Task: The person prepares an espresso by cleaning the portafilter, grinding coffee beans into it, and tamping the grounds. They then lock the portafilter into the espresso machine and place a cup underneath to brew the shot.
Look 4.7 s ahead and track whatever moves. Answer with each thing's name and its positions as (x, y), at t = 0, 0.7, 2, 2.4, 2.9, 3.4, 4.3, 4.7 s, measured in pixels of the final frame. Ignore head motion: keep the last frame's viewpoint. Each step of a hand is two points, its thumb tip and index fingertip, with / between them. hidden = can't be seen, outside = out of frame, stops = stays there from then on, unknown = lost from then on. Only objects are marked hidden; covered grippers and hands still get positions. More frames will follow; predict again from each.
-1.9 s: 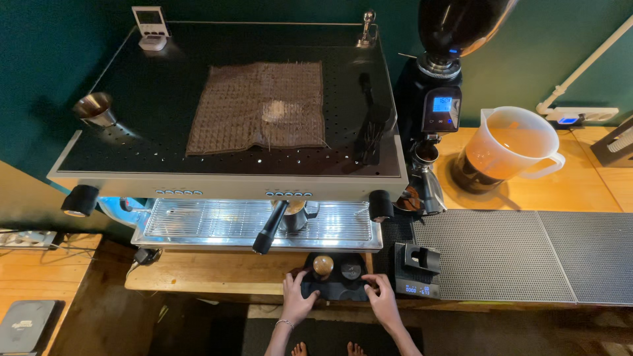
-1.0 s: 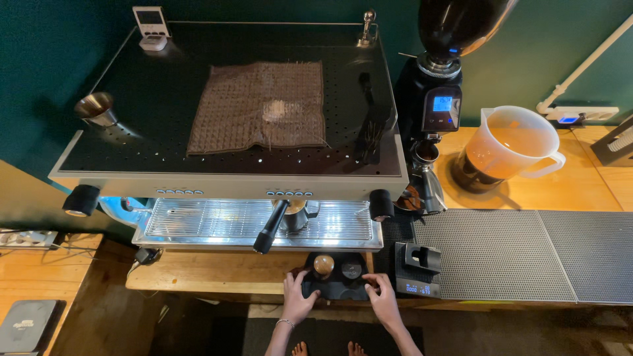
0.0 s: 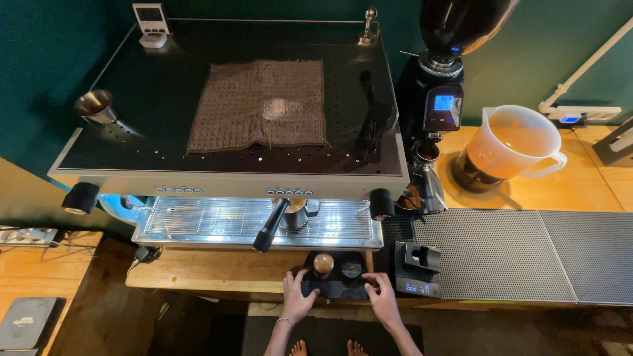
small metal pitcher: (296, 213) (296, 213) (296, 212) (299, 213) (286, 213) (253, 216) (248, 214) (248, 214)
left hand: (319, 289)/(310, 269) (319, 289)/(310, 270) (290, 226)/(269, 200) (291, 223)/(273, 199) (290, 225)/(269, 198) (256, 225)/(231, 206) (254, 237)/(230, 224) (255, 244)/(239, 232)
right hand: (366, 283)/(361, 277) (366, 284)/(361, 277) (317, 212)/(320, 201) (316, 215)/(322, 205) (307, 220)/(316, 207) (276, 214)/(279, 205) (276, 207)/(270, 217) (269, 203)/(269, 219)

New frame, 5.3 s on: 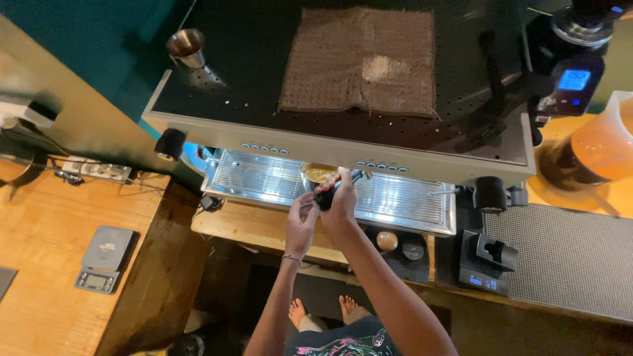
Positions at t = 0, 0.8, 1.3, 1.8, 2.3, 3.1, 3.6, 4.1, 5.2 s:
steel portafilter with black handle: (341, 185) (346, 229) (212, 299) outside outside outside outside outside outside
left hand: (318, 206)/(314, 194) (313, 226)/(316, 218) (216, 303)/(215, 295) outside outside outside outside outside outside
right hand: (339, 167)/(336, 179) (330, 243)/(338, 257) (217, 318)/(233, 319) outside outside outside outside outside outside

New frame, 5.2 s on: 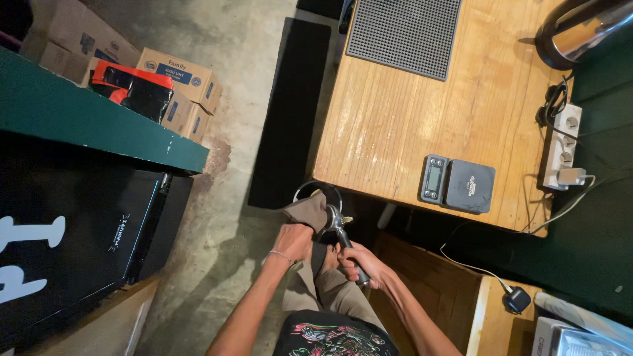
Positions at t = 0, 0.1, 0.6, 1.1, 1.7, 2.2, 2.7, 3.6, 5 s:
steel portafilter with black handle: (339, 231) (339, 231) (338, 235) (342, 244) (348, 232) (348, 235) (337, 237) (352, 233) (336, 233)
yellow and brown cloth: (309, 212) (309, 211) (312, 219) (315, 244) (323, 229) (323, 220) (317, 242) (330, 232) (318, 221)
left hand: (308, 239)/(302, 245) (309, 237)/(303, 241) (313, 221)/(316, 221) (311, 204)/(312, 211) (317, 213)/(318, 220) (323, 236)/(315, 241) (307, 209)/(309, 210) (333, 234)/(330, 235) (300, 216)/(289, 206)
right hand: (337, 256)/(337, 249) (336, 256)/(335, 250) (334, 263)/(333, 255) (344, 268)/(341, 265) (347, 262)/(346, 254) (344, 260)/(347, 254) (346, 261)/(343, 256) (348, 259)/(348, 253) (342, 255)/(344, 236)

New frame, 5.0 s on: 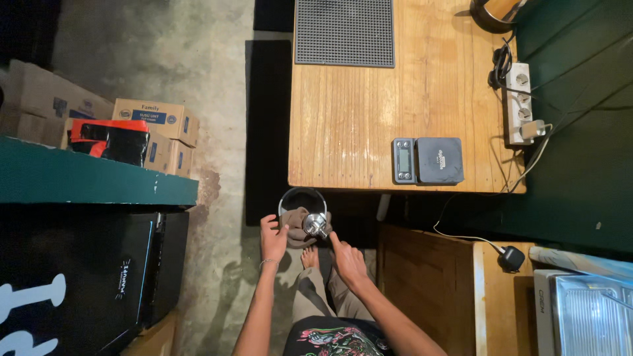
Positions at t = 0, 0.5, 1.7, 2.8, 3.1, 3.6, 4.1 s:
steel portafilter with black handle: (322, 233) (338, 244) outside outside outside outside outside
left hand: (286, 225)/(274, 218) (329, 229)/(324, 204) outside outside outside outside outside
right hand: (333, 253)/(332, 236) (338, 262)/(335, 262) outside outside outside outside outside

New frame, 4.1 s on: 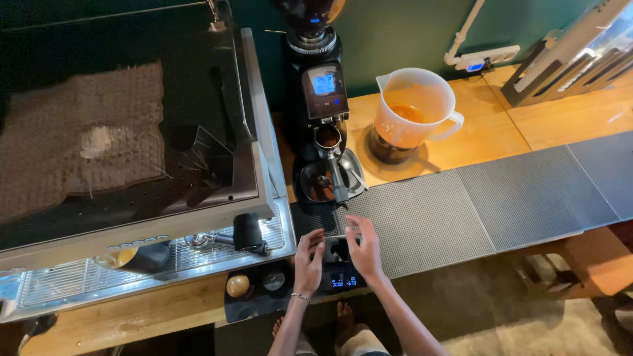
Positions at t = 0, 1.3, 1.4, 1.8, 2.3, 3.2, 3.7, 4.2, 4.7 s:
steel portafilter with black handle: (332, 158) (349, 226) (353, 234) (358, 251) (357, 244) (357, 250) stops
metal spoon: (328, 184) (328, 184) (328, 184) (328, 184) (328, 184) (328, 184) (337, 188) (336, 188) (354, 208)
left hand: (322, 242)/(323, 231) (324, 241)/(322, 227) (322, 246)/(320, 231) (315, 253)/(317, 239) (314, 248)/(319, 236) (310, 236)/(316, 226) (309, 217)/(307, 208) (306, 207)/(307, 201) (311, 236)/(311, 224)
right hand: (347, 228)/(345, 217) (348, 236)/(354, 239) (352, 245)/(359, 250) (361, 258)/(371, 262) (359, 243)/(365, 244) (362, 211)/(361, 215) (351, 190)/(357, 187) (348, 183)/(346, 179) (380, 205)/(371, 203)

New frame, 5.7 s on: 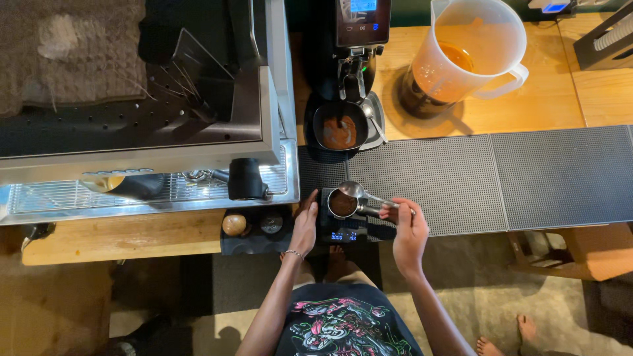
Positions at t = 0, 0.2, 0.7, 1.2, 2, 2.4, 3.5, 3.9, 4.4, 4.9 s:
metal spoon: (369, 197) (363, 183) (358, 143) (347, 140) (371, 177) (375, 188) (347, 142) (351, 142) (370, 178) (366, 193)
left hand: (312, 203)/(317, 189) (312, 203)/(316, 189) (317, 197)/(319, 181) (318, 172)/(321, 161) (319, 197)/(321, 183) stops
right hand: (405, 205)/(393, 202) (401, 188)/(388, 186) (382, 146)/(372, 143) (370, 142)/(360, 140) (411, 179)/(397, 179) (407, 193)/(392, 195) (366, 145)/(356, 141) (376, 145)/(365, 141) (410, 181)/(395, 179) (398, 197)/(384, 198)

